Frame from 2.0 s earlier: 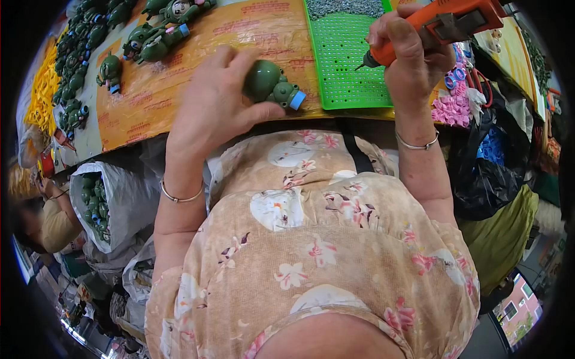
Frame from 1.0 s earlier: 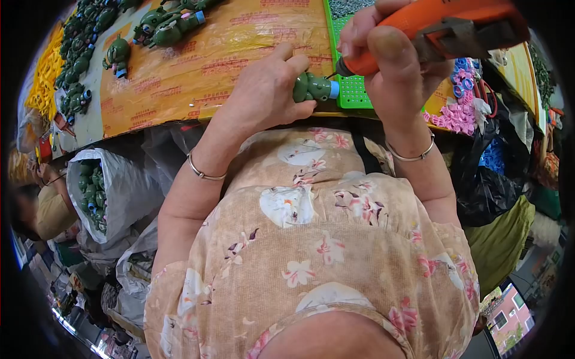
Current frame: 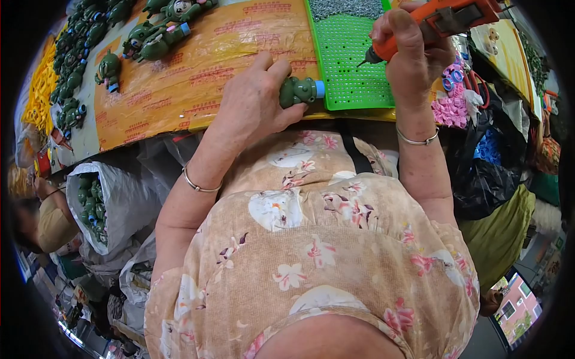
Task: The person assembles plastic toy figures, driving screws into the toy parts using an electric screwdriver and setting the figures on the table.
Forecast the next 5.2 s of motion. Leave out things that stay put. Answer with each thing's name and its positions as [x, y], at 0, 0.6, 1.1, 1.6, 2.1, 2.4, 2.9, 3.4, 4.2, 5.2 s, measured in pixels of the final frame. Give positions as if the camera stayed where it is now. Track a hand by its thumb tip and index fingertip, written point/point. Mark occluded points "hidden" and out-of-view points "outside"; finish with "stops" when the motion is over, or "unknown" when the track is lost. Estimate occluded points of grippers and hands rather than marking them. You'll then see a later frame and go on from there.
orange electric screwdriver: [431, 25] [431, 24] [425, 47] [414, 52] [427, 48] [431, 52] [432, 56] [451, 33] [439, 36] [397, 3]
green toy figure with blue cap: [291, 92] [290, 92] [291, 91] [291, 91] [182, 103] stops
green toy figure with blue cap: [162, 44] [162, 44] [162, 44] [162, 44] [162, 44] [162, 44] [213, 55] [256, 76] [283, 88] [298, 87]
green toy figure with blue cap: [138, 39] [138, 39] [138, 39] [138, 39] [138, 39] [164, 25] [225, 3] [234, 23] stops
green toy figure with blue cap: [184, 8] [184, 8] [184, 8] [184, 8] [184, 8] [184, 8] [262, 5] [280, 16] stops
left hand: [294, 105]/[284, 77] [294, 105]/[284, 77] [299, 104]/[284, 77] [297, 105]/[283, 78] [192, 120]/[172, 86] [148, 19]/[130, 13] [244, 13]/outside [262, 86]/[237, 67] [287, 113]/[279, 66] [285, 101]/[283, 73]
right hand: [400, 11]/[406, 4] [391, 13]/[400, 5] [391, 87]/[364, 18] [337, 92]/[341, 42] [401, 72]/[388, 21] [389, 84]/[391, 32] [391, 73]/[392, 32] [416, 26]/[416, 14] [395, 32]/[399, 20] [339, 5]/outside

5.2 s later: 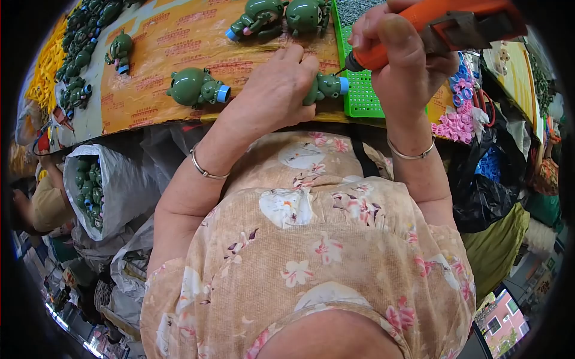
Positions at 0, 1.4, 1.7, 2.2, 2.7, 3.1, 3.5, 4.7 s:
orange electric screwdriver: [436, 27] [458, 51] [456, 45] [466, 74] [449, 69] [482, 75] [472, 69] [453, 49]
green toy figure with blue cap: [315, 88] [315, 91] [315, 91] [316, 90] [317, 90] [315, 85] [300, 76] [321, 91]
left hand: [303, 101]/[305, 73] [311, 111]/[312, 79] [310, 112]/[310, 77] [313, 107]/[306, 80] [314, 108]/[306, 81] [317, 111]/[315, 60] [322, 99]/[287, 66] [325, 108]/[324, 78]
right hand: [385, 20]/outside [423, 40]/[423, 30] [422, 36]/[430, 26] [448, 100]/[429, 33] [396, 80]/[389, 46] [468, 74]/[457, 44] [447, 59]/[446, 45] [460, 76]/[419, 24]

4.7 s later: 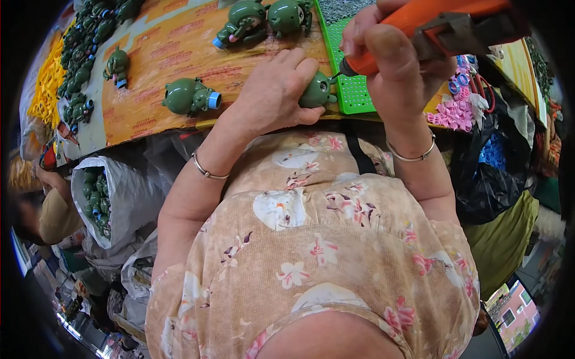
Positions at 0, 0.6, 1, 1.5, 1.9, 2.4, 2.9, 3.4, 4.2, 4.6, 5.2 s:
orange electric screwdriver: [431, 29] [432, 35] [461, 42] [469, 49] [450, 64] [433, 50] [449, 62] [440, 80] [439, 67] [447, 77] [480, 80]
green toy figure with blue cap: [190, 97] [190, 97] [190, 97] [190, 97] [190, 97] [190, 97] [190, 97] [183, 145] [181, 186] hidden hidden
green toy figure with blue cap: [311, 90] [312, 89] [314, 90] [314, 90] [314, 89] [316, 89] [313, 88] [196, 113] [184, 177] hidden hidden
left hand: [314, 106]/[309, 76] [316, 108]/[309, 74] [312, 106]/[314, 69] [313, 106]/[314, 66] [317, 106]/[310, 75] [315, 106]/[309, 77] [310, 108]/[312, 69] [214, 139]/[192, 88] [162, 179]/[175, 171] [162, 154]/[165, 157] [258, 33]/[249, 12]
right hand: [441, 55]/[394, 8] [333, 44]/[348, 16] [438, 27]/[438, 20] [435, 39]/[439, 23] [398, 62]/[413, 26] [347, 58]/[383, 24] [405, 87]/[395, 30] [424, 95]/[410, 36] [433, 79]/[411, 32] [410, 89]/[413, 37] [436, 66]/[451, 49]

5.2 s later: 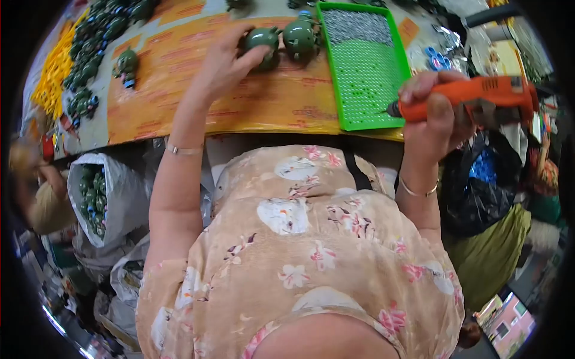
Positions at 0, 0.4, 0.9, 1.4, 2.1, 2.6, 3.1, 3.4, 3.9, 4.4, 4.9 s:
orange electric screwdriver: [465, 99] [452, 85] [450, 85] [438, 61] [415, 49] [448, 66] [447, 73] [450, 73] [437, 76] [423, 74] [454, 73]
green toy figure with blue cap: [258, 47] [296, 106] [314, 105] [315, 103] [315, 103] [318, 103] [319, 103] [319, 103] [318, 102] [320, 102] [303, 87]
left hand: [268, 49]/[261, 27] [298, 122]/[299, 79] [312, 123]/[317, 86] [313, 118]/[310, 91] [313, 120]/[313, 89] [317, 119]/[317, 87] [317, 118]/[316, 88] [317, 118]/[315, 88] [319, 118]/[313, 92] [319, 119]/[312, 93] [320, 98]/[304, 63]
right hand: [427, 88]/[442, 72] [415, 82]/[424, 63] [414, 79]/[419, 65] [402, 71]/[413, 37] [345, 50]/[374, 29] [422, 63]/[419, 50] [417, 70]/[419, 58] [421, 69]/[420, 56] [393, 80]/[396, 49] [347, 78]/[362, 57] [438, 66]/[439, 48]

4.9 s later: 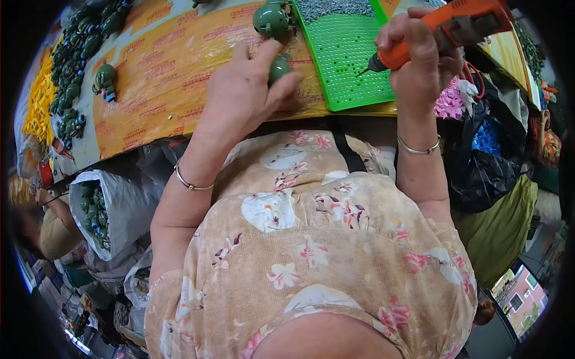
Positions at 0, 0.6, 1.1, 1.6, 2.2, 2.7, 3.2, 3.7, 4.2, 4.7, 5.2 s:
orange electric screwdriver: [442, 33] [440, 36] [443, 43] [399, 25] [439, 24] [437, 29] [448, 39] [406, 27] [426, 31] [461, 44] [451, 36]
green toy figure with blue cap: [279, 71] [284, 95] [294, 90] [293, 90] [290, 84] [292, 84] [293, 83] [292, 85] [255, 84] [185, 101] [185, 101]
green toy figure with blue cap: [273, 20] [273, 20] [273, 20] [273, 20] [273, 20] [273, 20] [273, 20] [273, 20] [273, 20] [277, 14] [284, 79]
left hand: [297, 80]/[276, 46] [288, 113]/[284, 69] [304, 107]/[287, 77] [303, 106]/[285, 78] [291, 106]/[286, 64] [299, 103]/[283, 73] [296, 102]/[287, 71] [299, 101]/[286, 76] [260, 102]/[251, 70] [291, 18]/[263, 17] [286, 102]/[285, 62]
right hand: [421, 27]/[420, 8] [405, 37]/[406, 20] [409, 33]/[414, 5] [314, 40]/[347, 8] [416, 15]/[419, 3] [398, 19]/[405, 10] [424, 27]/[424, 2] [318, 29]/[359, 0] [370, 44]/[367, 2] [416, 36]/[417, 15] [419, 32]/[419, 19]

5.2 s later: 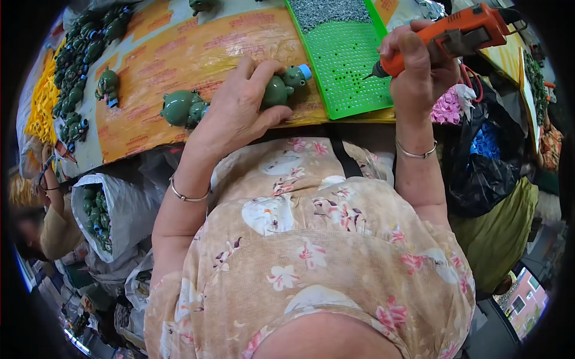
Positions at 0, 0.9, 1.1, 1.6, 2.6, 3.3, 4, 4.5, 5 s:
orange electric screwdriver: [444, 41] [448, 45] [446, 48] [377, 11] [428, 25] [424, 26] [426, 31] [433, 36] [428, 29]
green toy figure with blue cap: [280, 88] [289, 95] stops
right hand: [411, 39]/[411, 25] [417, 41]/[414, 26] [436, 55]/[418, 16] [307, 21]/outside [398, 13]/[403, 7] [385, 18]/[393, 11] [391, 21]/[397, 13] [393, 29]/[402, 19] [395, 20]/[399, 11]

